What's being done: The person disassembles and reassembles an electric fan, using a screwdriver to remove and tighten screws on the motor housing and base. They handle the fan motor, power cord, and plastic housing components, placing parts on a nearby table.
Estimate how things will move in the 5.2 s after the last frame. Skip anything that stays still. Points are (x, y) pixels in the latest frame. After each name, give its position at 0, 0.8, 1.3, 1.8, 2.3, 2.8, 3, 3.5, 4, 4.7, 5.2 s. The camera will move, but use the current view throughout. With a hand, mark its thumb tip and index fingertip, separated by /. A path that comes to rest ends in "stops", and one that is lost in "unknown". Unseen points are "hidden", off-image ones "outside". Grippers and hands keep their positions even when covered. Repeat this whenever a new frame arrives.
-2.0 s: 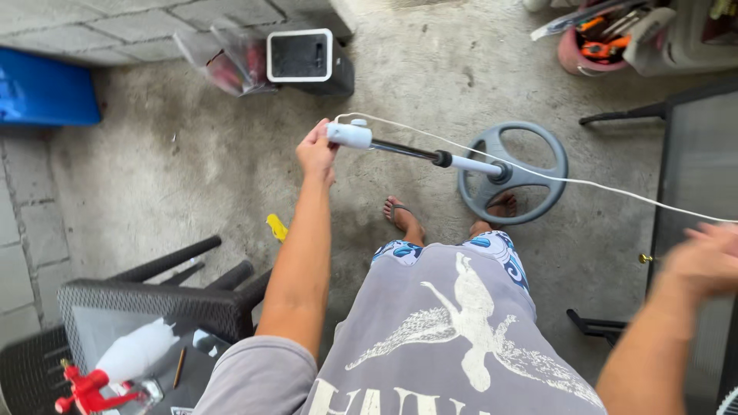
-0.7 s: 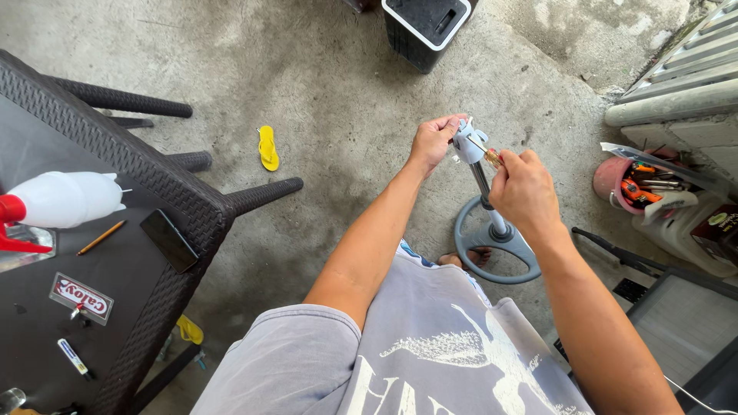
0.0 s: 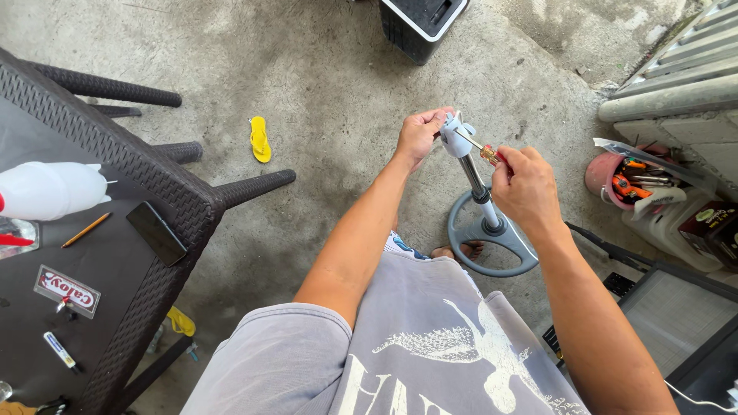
fan stand with round gray base: (482, 196) (484, 196) (484, 195) (484, 194) (484, 192) (482, 190) (482, 189) (479, 188) (477, 187) (481, 182) (512, 173)
red-handled screwdriver: (485, 151) (477, 155) (471, 156) (478, 155) (476, 152) (471, 150) (470, 148) (458, 151) (442, 148) (466, 153) (543, 126)
left hand: (445, 113)/(454, 111) (445, 112)/(454, 110) (442, 114)/(452, 114) (439, 116)/(449, 114) (438, 113)/(449, 113) (433, 114)/(444, 113) (434, 112)/(446, 111) (423, 112)/(439, 111) (405, 108)/(424, 110) (420, 107)/(430, 101) (530, 146)/(520, 119)
right hand: (500, 162)/(498, 149) (489, 163)/(489, 153) (482, 162)/(481, 160) (491, 161)/(488, 153) (489, 162)/(486, 148) (484, 160)/(481, 146) (482, 161)/(480, 146) (469, 157)/(464, 155) (445, 153)/(447, 156) (477, 160)/(472, 157) (506, 146)/(526, 136)

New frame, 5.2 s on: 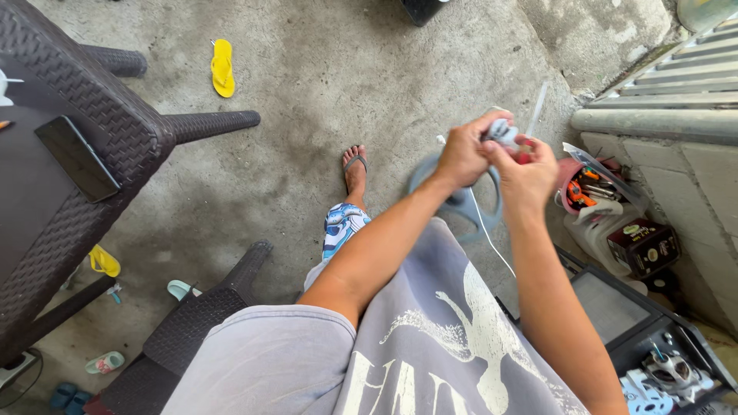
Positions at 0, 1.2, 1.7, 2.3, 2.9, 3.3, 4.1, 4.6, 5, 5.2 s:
fan stand with round gray base: (475, 173) (432, 132) (433, 132) (463, 143) (453, 170) stops
red-handled screwdriver: (529, 133) (560, 142) (555, 138) (560, 210) (574, 401) (536, 400) (547, 407) outside outside outside
small metal bolt: hidden hidden hidden hidden hidden hidden hidden hidden (649, 332) (590, 270)
left hand: (510, 149)/(509, 119) (514, 162)/(513, 144) (507, 157)/(506, 139) (541, 166)/(551, 142) (673, 375)/(681, 368) (674, 389)/(673, 382) (636, 351)/(633, 346) (635, 348)/(633, 346) (646, 327)/(645, 322) (569, 261)/(570, 256)
right hand: (490, 144)/(510, 138) (532, 146)/(530, 147) (525, 143)/(526, 146) (575, 219)/(571, 218) outside outside outside outside (653, 366)/(661, 365) (608, 289)/(619, 277)

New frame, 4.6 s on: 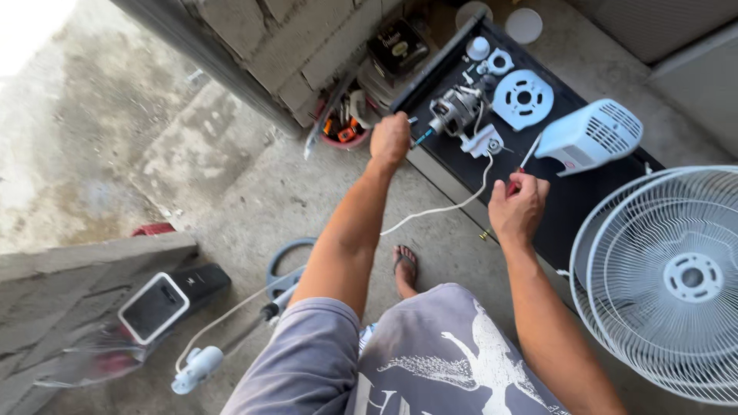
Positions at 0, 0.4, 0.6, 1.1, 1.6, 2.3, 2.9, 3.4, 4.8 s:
fan stand with round gray base: (271, 311) (271, 311) (271, 311) (250, 325) (249, 335) (246, 346) stops
small metal bolt: hidden (334, 188) (266, 282) (194, 382) (185, 381) (183, 380) (186, 376) (186, 380) hidden
left hand: (404, 124)/(402, 125) (328, 195)/(327, 191) (273, 284)/(272, 277) (195, 388)/(195, 381) (183, 382)/(182, 376) (185, 381)/(175, 377) (186, 380)/(177, 375) (187, 383)/(179, 380) (183, 382)/(185, 374)
right hand: (499, 182)/(513, 177) (347, 209)/(349, 195) (261, 292)/(255, 276) (200, 366)/(193, 355) (199, 359)/(196, 349) (184, 388)/(165, 391) (186, 384)/(174, 384) stops

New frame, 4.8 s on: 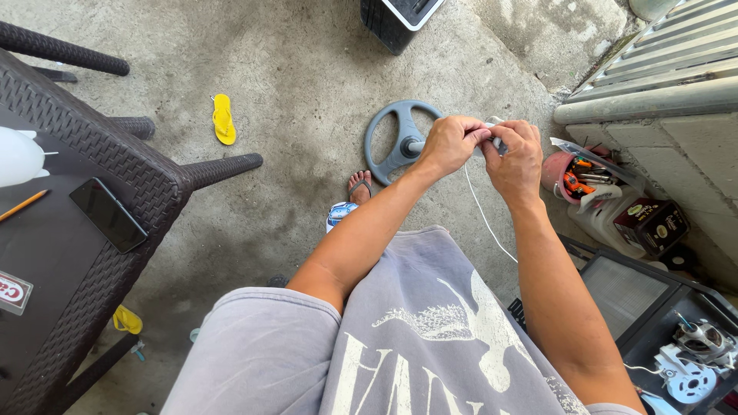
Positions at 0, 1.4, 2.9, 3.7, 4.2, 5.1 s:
fan stand with round gray base: (420, 146) (414, 146) (427, 149) (418, 145) (425, 166) (422, 161)
left hand: (487, 132)/(488, 129) (480, 145)/(481, 138) (504, 179)/(497, 178) (541, 158)/(519, 172) (541, 160)/(517, 175) (538, 167)/(515, 180)
right hand: (483, 142)/(489, 130) (480, 154)/(497, 132) (502, 177)/(498, 172) (515, 179)/(504, 171) (505, 179)/(498, 178) (503, 189)/(491, 193)

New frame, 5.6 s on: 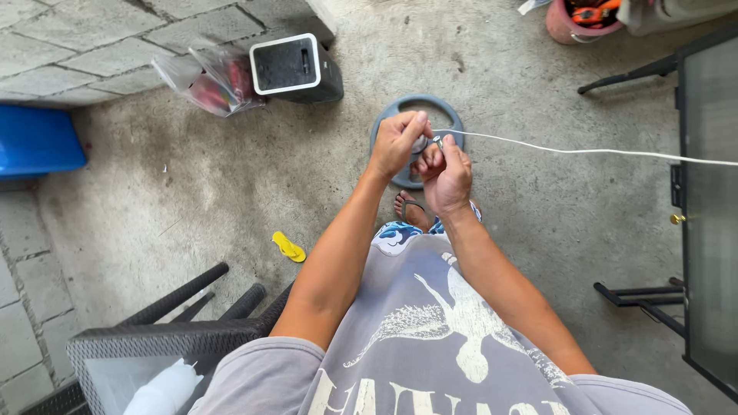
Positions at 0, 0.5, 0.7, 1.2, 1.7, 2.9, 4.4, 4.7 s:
small metal bolt: (436, 141) (525, 136) (567, 134) outside outside outside hidden hidden
left hand: (421, 113)/(427, 130) (523, 137)/(531, 122) (567, 134)/(577, 119) (732, 115)/outside outside outside outside (569, 63)/(563, 59)
right hand: (452, 135)/(441, 161) (538, 130)/(511, 141) (583, 134)/(560, 140) outside outside outside outside (633, 92)/(635, 90)

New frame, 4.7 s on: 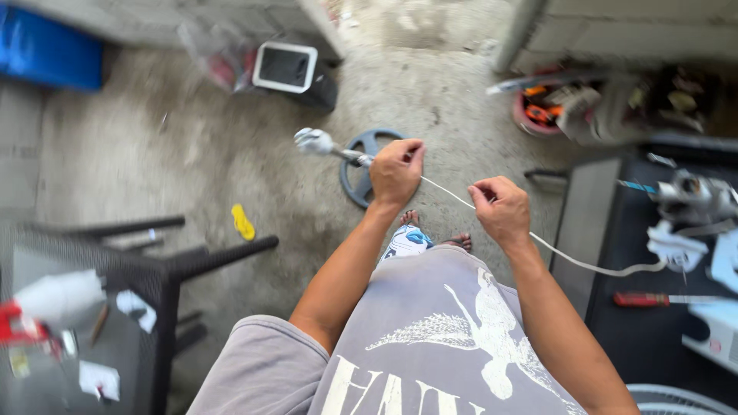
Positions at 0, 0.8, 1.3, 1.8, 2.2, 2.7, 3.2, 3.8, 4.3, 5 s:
fan stand with round gray base: (360, 159) (372, 159) (376, 162) (396, 180) (415, 182) (420, 181) (422, 181) stops
left hand: (422, 149)/(419, 144) (305, 153)/(308, 125) (320, 147)/(314, 128) (349, 144)/(332, 146) (365, 168)/(359, 138) (372, 172)/(387, 155) (381, 188)/(385, 148) (390, 197)/(385, 150) (375, 190)/(387, 151) (381, 176)/(391, 160)
right hand: (472, 190)/(476, 189) (347, 205)/(354, 203) (347, 208)/(355, 206) (364, 157)/(358, 163) (399, 162)/(389, 168) (403, 170)/(399, 174) (414, 179)/(406, 183) (409, 177)/(413, 175) (409, 176)/(413, 176) (410, 177)/(405, 181)

